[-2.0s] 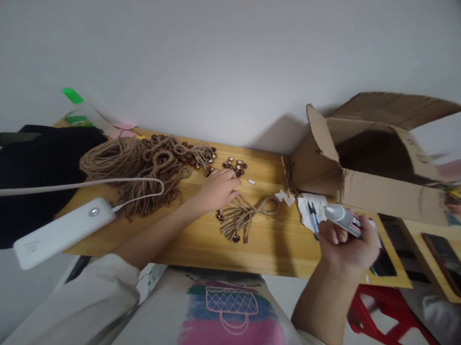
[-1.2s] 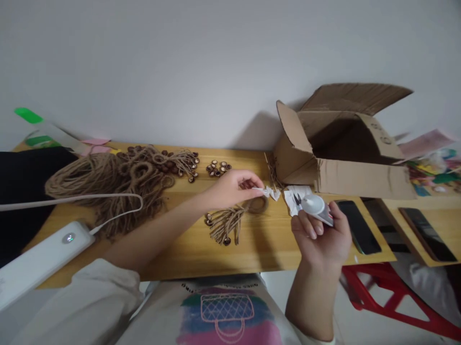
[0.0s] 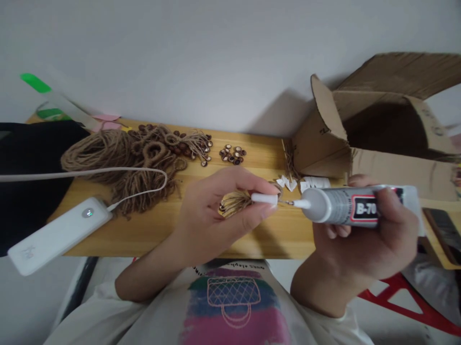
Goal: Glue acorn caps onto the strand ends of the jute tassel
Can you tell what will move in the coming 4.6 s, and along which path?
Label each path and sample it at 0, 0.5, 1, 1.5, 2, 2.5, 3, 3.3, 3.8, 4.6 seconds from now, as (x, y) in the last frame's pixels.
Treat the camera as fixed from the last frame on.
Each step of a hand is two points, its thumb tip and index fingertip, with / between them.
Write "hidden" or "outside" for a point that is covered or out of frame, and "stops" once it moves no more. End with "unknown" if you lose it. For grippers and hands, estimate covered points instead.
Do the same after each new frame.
B-7000 glue tube: (357, 207) (357, 207) (358, 206) (357, 206) (356, 207) (353, 206) (298, 169) (274, 158) (266, 159) (268, 163)
small white glue cap: (264, 198) (267, 199) (268, 198) (269, 196) (267, 197) (267, 195) (264, 152) (260, 141) (252, 145) (249, 146)
left hand: (270, 203)/(276, 195) (273, 204)/(280, 196) (275, 202)/(281, 196) (272, 199)/(280, 195) (272, 199)/(281, 197) (274, 199)/(282, 192) (197, 180)/(197, 175) (180, 193)/(181, 193) (168, 199)/(172, 197) (197, 203)/(199, 196)
right hand: (393, 189)/(354, 188) (394, 191)/(354, 187) (393, 191)/(356, 189) (388, 189)/(356, 187) (382, 190)/(361, 190) (377, 188)/(355, 188) (323, 163)/(302, 168) (282, 159)/(276, 162) (269, 159)/(266, 161) (251, 183)/(252, 182)

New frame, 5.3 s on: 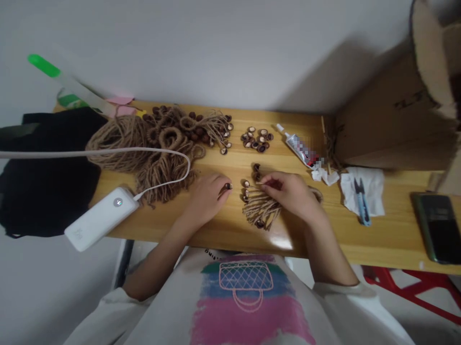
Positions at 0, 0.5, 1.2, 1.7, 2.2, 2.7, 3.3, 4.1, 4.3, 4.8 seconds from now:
brown acorn cap: (228, 186) (252, 169) (253, 173) (254, 173) (255, 172) (254, 170) (255, 173) (254, 177) stops
left hand: (228, 189)/(231, 185) (252, 171)/(256, 167) (251, 175)/(257, 171) (252, 176)/(258, 172) (253, 176)/(258, 170) (252, 174)/(258, 167) (251, 175)/(258, 169) (252, 179)/(258, 175) stops
right hand: (263, 187)/(260, 186) (267, 179)/(264, 181) (266, 184)/(265, 185) (265, 182)/(262, 183) (265, 178)/(264, 176) (267, 179)/(264, 180) (257, 186)/(254, 187) (262, 182)/(258, 182) stops

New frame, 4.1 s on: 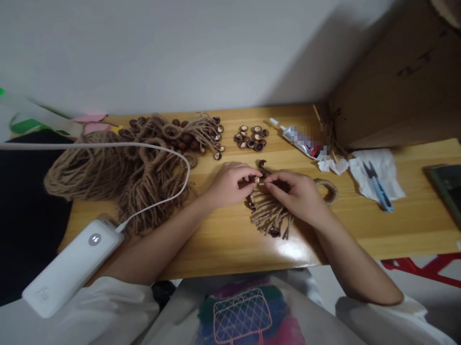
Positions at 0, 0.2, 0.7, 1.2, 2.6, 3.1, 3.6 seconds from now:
brown acorn cap: (256, 179) (257, 180) (258, 179) (262, 178) stops
left hand: (255, 182)/(262, 177) (255, 183)/(261, 177) (257, 183)/(262, 177) (262, 183)/(265, 176) (266, 182)/(272, 175) stops
right hand: (268, 184)/(264, 184) (269, 184)/(264, 184) (271, 184)/(266, 181) (278, 181)/(275, 180) (276, 186)/(269, 184) (276, 185)/(266, 184) (275, 185)/(265, 184)

